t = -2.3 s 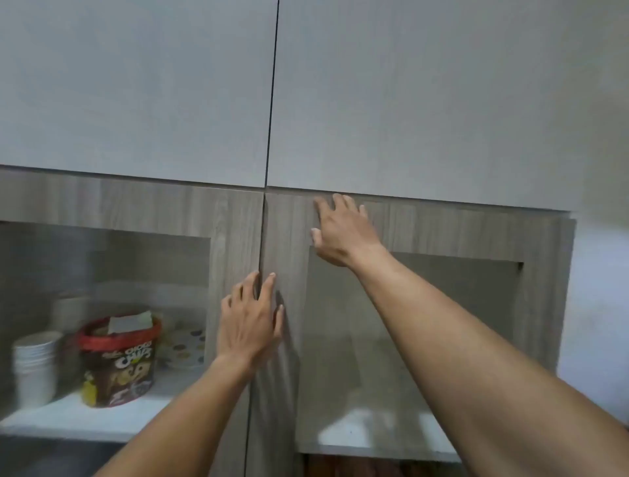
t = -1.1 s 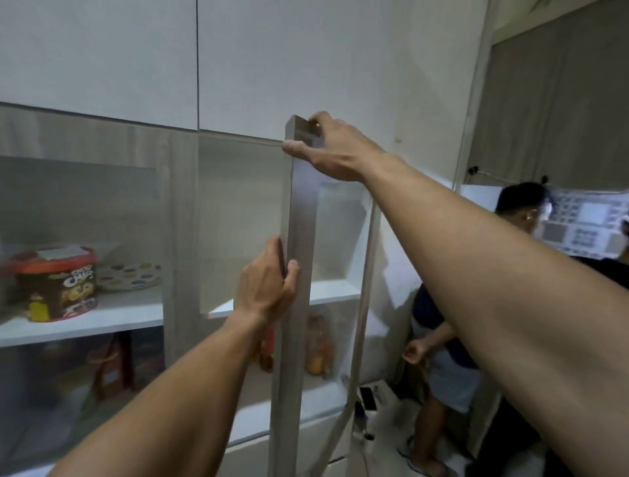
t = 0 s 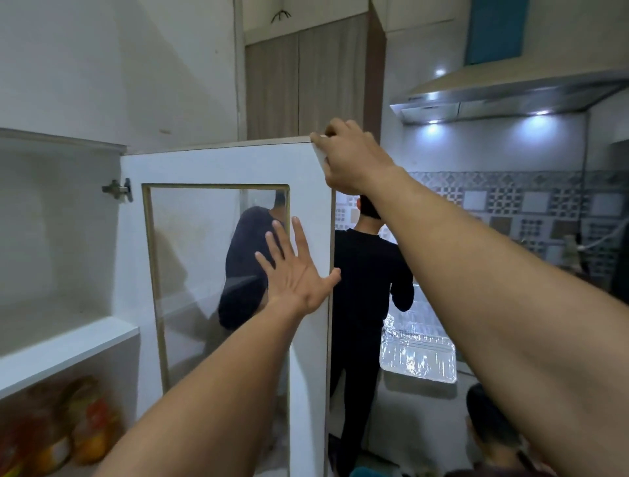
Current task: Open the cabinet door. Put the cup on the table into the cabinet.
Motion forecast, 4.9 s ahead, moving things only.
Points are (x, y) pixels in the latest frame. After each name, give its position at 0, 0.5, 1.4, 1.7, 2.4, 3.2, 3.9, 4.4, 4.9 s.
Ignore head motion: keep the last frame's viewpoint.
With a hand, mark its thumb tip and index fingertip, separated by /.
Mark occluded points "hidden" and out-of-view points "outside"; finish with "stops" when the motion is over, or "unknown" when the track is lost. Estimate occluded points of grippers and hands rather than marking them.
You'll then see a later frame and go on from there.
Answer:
glass-paneled cabinet door: (228, 334) (234, 305) stops
left hand: (341, 265)/(290, 218) (354, 252)/(312, 211) (284, 210)/(267, 180) (138, 218)/(116, 178) unknown
right hand: (332, 161)/(315, 132) (349, 175)/(335, 141) (306, 171)/(304, 150) (191, 189)/(189, 166) unknown

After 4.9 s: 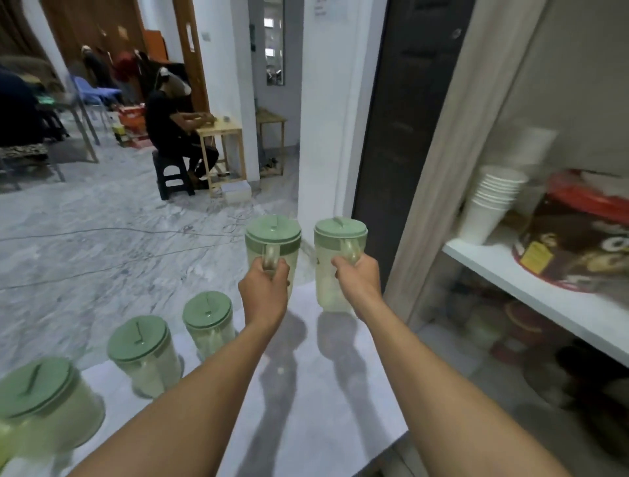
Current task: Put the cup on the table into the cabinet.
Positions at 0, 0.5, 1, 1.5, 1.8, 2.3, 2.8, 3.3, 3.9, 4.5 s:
translucent cup with green lid: (340, 263) (481, 286) hidden hidden hidden hidden hidden hidden hidden hidden
translucent cup with green lid: (273, 256) (143, 302) hidden hidden hidden hidden hidden hidden hidden hidden
left hand: (280, 259)/(280, 271) (325, 221)/(325, 240) unknown
right hand: (336, 261)/(335, 266) (482, 262)/(474, 266) unknown

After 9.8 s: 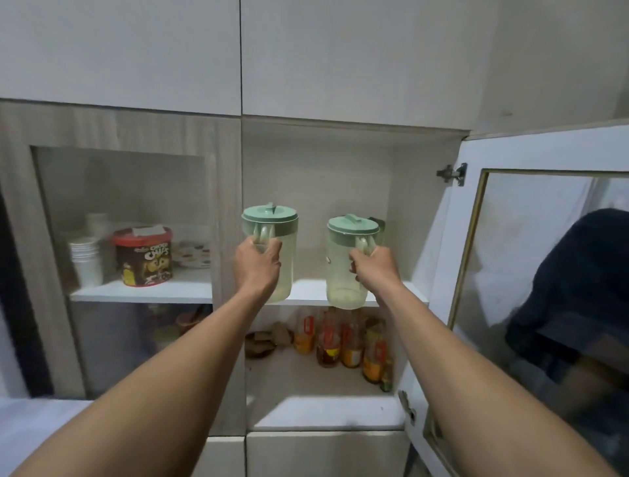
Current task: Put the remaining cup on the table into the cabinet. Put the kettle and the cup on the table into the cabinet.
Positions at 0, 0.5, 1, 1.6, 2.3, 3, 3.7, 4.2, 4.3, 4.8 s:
translucent cup with green lid: (351, 262) (356, 243) (340, 244) (318, 238) stops
translucent cup with green lid: (269, 252) (297, 235) (294, 235) (285, 240) stops
left hand: (275, 239)/(277, 247) (302, 225)/(303, 232) (300, 227)/(299, 232) (293, 232)/(289, 236) (299, 234)/(277, 232) (308, 223)/(295, 210) (158, 254)/(135, 229) outside outside unknown
right hand: (352, 254)/(348, 259) (357, 238)/(354, 242) (342, 237)/(341, 241) (316, 236)/(317, 240) (308, 236)/(324, 233) (319, 221)/(328, 213) (198, 239)/(210, 220) outside outside unknown

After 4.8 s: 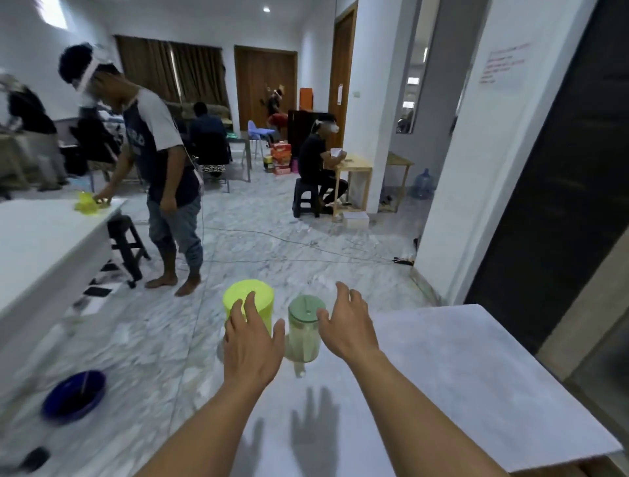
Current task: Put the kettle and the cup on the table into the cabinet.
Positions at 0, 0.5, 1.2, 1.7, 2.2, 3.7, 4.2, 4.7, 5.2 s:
translucent cup with green lid: (306, 328) (306, 318) (315, 305) (435, 305) hidden hidden hidden hidden hidden
lime green plastic pitcher: (249, 307) (246, 318) (255, 320) (346, 274) outside hidden hidden hidden hidden
left hand: (279, 321)/(249, 294) (275, 326)/(247, 333) (260, 293)/(261, 309) (356, 238)/(346, 266) outside unknown
right hand: (323, 307)/(340, 283) (301, 332)/(320, 330) (311, 314)/(314, 319) (439, 303)/(437, 318) unknown

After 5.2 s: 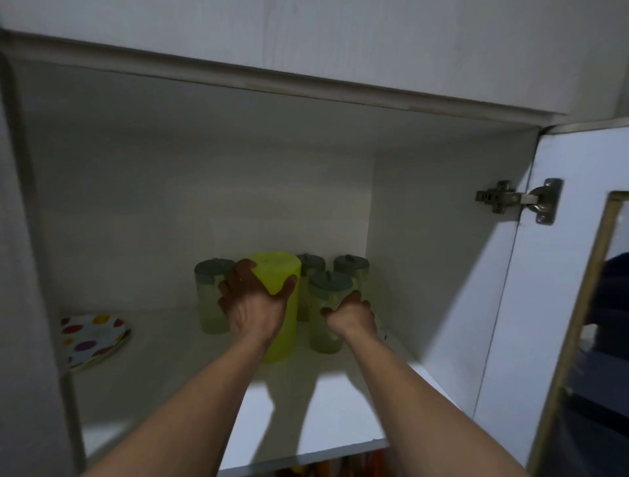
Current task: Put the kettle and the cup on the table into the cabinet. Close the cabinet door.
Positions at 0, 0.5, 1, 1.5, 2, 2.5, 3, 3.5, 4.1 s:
glass-paneled cabinet door: (570, 329) (570, 329) (570, 329) (570, 329) outside hidden outside outside (335, 425)
left hand: (294, 280)/(255, 273) (321, 264)/(299, 236) outside unknown
right hand: (321, 307)/(351, 298) (377, 320)/(393, 289) outside unknown

